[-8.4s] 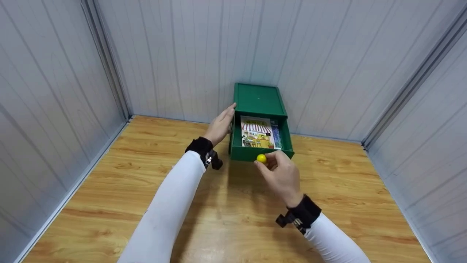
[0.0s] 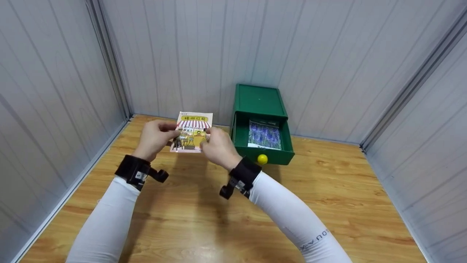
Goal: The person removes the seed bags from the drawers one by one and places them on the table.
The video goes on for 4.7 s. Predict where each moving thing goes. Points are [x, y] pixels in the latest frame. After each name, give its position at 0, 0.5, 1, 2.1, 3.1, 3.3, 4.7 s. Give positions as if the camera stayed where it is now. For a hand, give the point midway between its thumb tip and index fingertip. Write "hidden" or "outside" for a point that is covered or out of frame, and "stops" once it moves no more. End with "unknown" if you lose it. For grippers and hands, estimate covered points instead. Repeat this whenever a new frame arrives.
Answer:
seed bag with striped awning picture: [192, 132] [189, 145] [199, 155] [211, 165] stops
left hand: [177, 128] [175, 140] [184, 150] [197, 161] [198, 163] [198, 163] [192, 143]
right hand: [203, 135] [201, 148] [210, 160] [219, 166] [220, 173] [220, 173] [206, 162]

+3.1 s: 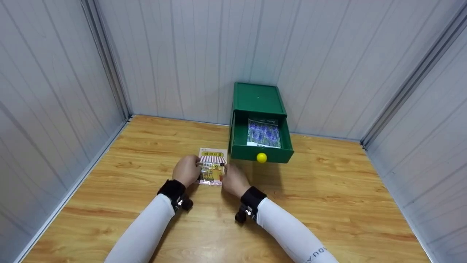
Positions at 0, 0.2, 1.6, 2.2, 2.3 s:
left hand: [197, 163] [197, 162] [191, 142] [183, 131] [183, 130]
right hand: [220, 172] [220, 172] [205, 161] [202, 142] [207, 137]

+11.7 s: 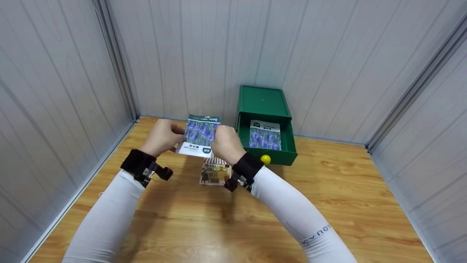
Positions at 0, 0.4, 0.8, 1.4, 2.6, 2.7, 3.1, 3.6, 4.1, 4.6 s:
lavender seed bag: [199, 136] [194, 141] [192, 151] [189, 160] [187, 164] stops
left hand: [183, 135] [178, 140] [176, 149] [173, 159] [170, 164] stops
right hand: [215, 141] [210, 148] [205, 151] [200, 162] [197, 165] stops

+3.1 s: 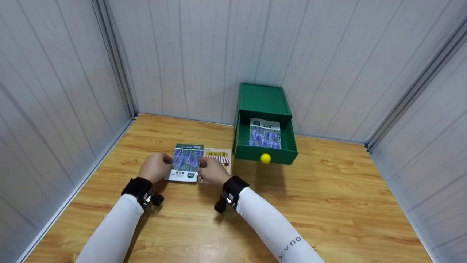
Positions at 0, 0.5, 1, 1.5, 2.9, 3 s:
left hand: [170, 162] [169, 162] [169, 163] [170, 162] [174, 138] [177, 136]
right hand: [195, 164] [195, 164] [195, 164] [194, 165] [199, 134] [204, 129]

